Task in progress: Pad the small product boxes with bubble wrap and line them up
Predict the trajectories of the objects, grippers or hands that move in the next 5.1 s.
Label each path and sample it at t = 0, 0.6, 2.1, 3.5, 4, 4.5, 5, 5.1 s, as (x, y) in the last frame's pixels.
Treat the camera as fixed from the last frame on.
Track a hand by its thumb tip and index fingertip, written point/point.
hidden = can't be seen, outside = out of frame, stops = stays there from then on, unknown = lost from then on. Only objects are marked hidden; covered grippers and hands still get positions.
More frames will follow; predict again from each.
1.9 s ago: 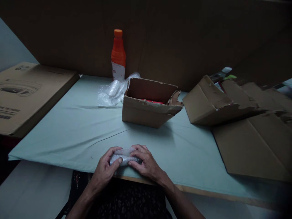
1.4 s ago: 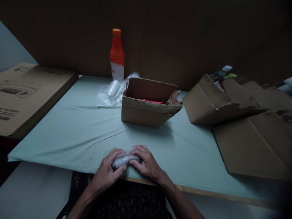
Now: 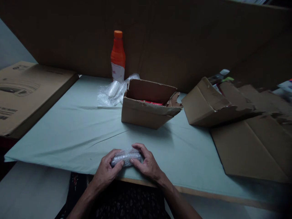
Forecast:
small bubble wrap roll: (126, 159) (126, 159) (129, 154) (199, 132) (172, 106) (145, 125) stops
small cardboard box with red packets: (148, 108) (148, 108) (148, 108) (148, 108) (150, 111) (151, 114) (152, 105) (152, 105)
left hand: (123, 160)/(125, 155) (123, 160)/(125, 155) (136, 156)/(135, 149) (131, 114)/(139, 102) unknown
right hand: (132, 159)/(131, 147) (131, 159)/(130, 157) (141, 146)/(141, 147) (212, 106)/(209, 104) (175, 85)/(176, 82) (152, 110)/(154, 111) (196, 106)/(196, 100) (180, 117)/(180, 110)

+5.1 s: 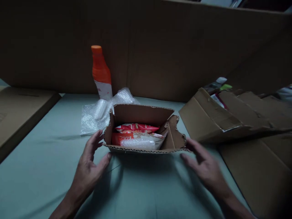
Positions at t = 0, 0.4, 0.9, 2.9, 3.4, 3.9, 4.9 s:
small cardboard box with red packets: (144, 133) (145, 142) (117, 150) outside (10, 86) (10, 84) (5, 83)
small cardboard box with blue and white packets: (208, 119) (208, 119) (208, 119) hidden hidden hidden (218, 122)
left hand: (109, 150)/(100, 131) (122, 163)/(117, 149) (96, 180)/(92, 165) (6, 108)/outside (24, 103)/(5, 98) (24, 101)/(8, 96) (90, 169)/(92, 159)
right hand: (180, 149)/(179, 137) (171, 161)/(165, 150) (160, 175)/(156, 158) (29, 111)/(35, 95) (36, 110)/(37, 94) unknown

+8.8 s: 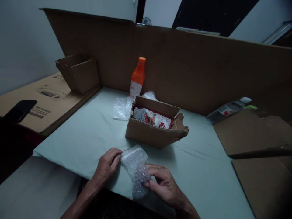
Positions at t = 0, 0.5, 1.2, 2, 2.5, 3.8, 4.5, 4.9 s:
narrow bubble wrap strip: (137, 170) (129, 163) (98, 110) stops
wide bubble wrap sheet: (122, 108) (122, 108) (122, 108) (116, 109) (121, 159) (134, 183) (137, 179) (137, 176)
left hand: (119, 155)/(123, 154) (123, 157)/(126, 158) (97, 112)/(91, 104) (108, 124)/(110, 123) (136, 180)/(139, 179) (93, 195)/(112, 187) (114, 181)/(115, 178) (118, 172)/(115, 167)
right hand: (144, 181)/(143, 185) (130, 163)/(126, 163) (129, 151)/(126, 154) (129, 153)/(127, 153) (135, 161)/(135, 163) (168, 218)/(156, 196) (155, 186)/(154, 186) (158, 184)/(157, 175)

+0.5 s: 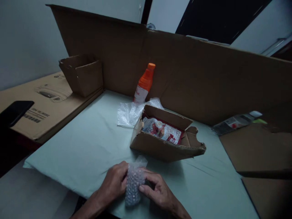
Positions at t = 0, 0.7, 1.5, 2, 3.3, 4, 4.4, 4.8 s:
narrow bubble wrap strip: (135, 181) (100, 115) stops
wide bubble wrap sheet: (128, 115) (128, 115) (124, 119) (127, 178) (140, 206) (144, 202) (143, 197) (148, 199)
left hand: (128, 173)/(131, 174) (100, 119)/(94, 110) (114, 135)/(116, 135) (146, 208)/(149, 206) outside/(115, 212) (118, 205)/(118, 200) (121, 192)/(118, 184) (130, 199)/(140, 188)
right hand: (140, 188)/(133, 185) (135, 167)/(130, 168) (135, 169)/(131, 168) (143, 181)/(142, 182) outside (165, 212)/(162, 210) (167, 207)/(165, 195) (162, 203)/(159, 185)

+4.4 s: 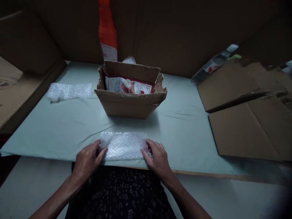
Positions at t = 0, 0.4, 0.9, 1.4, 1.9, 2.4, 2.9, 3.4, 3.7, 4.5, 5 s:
wide bubble wrap sheet: (124, 146) (125, 146) (129, 146) (126, 148) (120, 150) (121, 142) (118, 138) (121, 143) (122, 146) (123, 150) (125, 146)
left hand: (104, 147)/(102, 143) (111, 150)/(117, 140) (119, 153)/(123, 140) (107, 142)/(107, 141) (114, 125)/(119, 118) (108, 167)/(117, 160) (111, 150)/(113, 143) (109, 162)/(114, 161) (107, 166)/(114, 163) (108, 169)/(114, 167) (112, 159)/(117, 158)
right hand: (144, 148)/(143, 140) (137, 145)/(135, 134) (139, 150)/(139, 135) (141, 140)/(140, 138) (129, 167)/(123, 156) (129, 157)/(124, 151) (132, 161)/(127, 151) (132, 139)/(129, 133) (129, 138)/(127, 127) (128, 151)/(125, 144) (131, 157)/(127, 159)

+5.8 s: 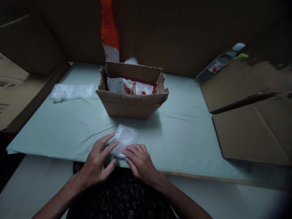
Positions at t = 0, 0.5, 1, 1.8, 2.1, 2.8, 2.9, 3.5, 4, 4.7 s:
small cardboard box with blue and white packets: (131, 93) (131, 93) (131, 93) (133, 90) (134, 93) (134, 92) (135, 93) (134, 94) (133, 108) (129, 113)
wide bubble wrap sheet: (125, 142) (123, 143) (122, 148) (172, 77) (130, 100) (125, 98) (124, 98) (130, 114) stops
left hand: (113, 155)/(120, 143) (115, 144)/(118, 140) (114, 144)/(115, 132) (113, 100)/(117, 89) (113, 106)/(118, 103) (113, 105)/(120, 102) (113, 104)/(120, 102) (113, 108)/(106, 96) (109, 123)/(101, 110) (107, 136)/(93, 110)
right hand: (126, 158)/(120, 153) (129, 142)/(126, 138) (121, 148)/(125, 144) (169, 81)/(173, 69) (134, 90)/(133, 89) (127, 93)/(126, 95) (128, 92)/(126, 94) (156, 111)/(159, 98) (154, 121)/(157, 108) (143, 127)/(146, 118)

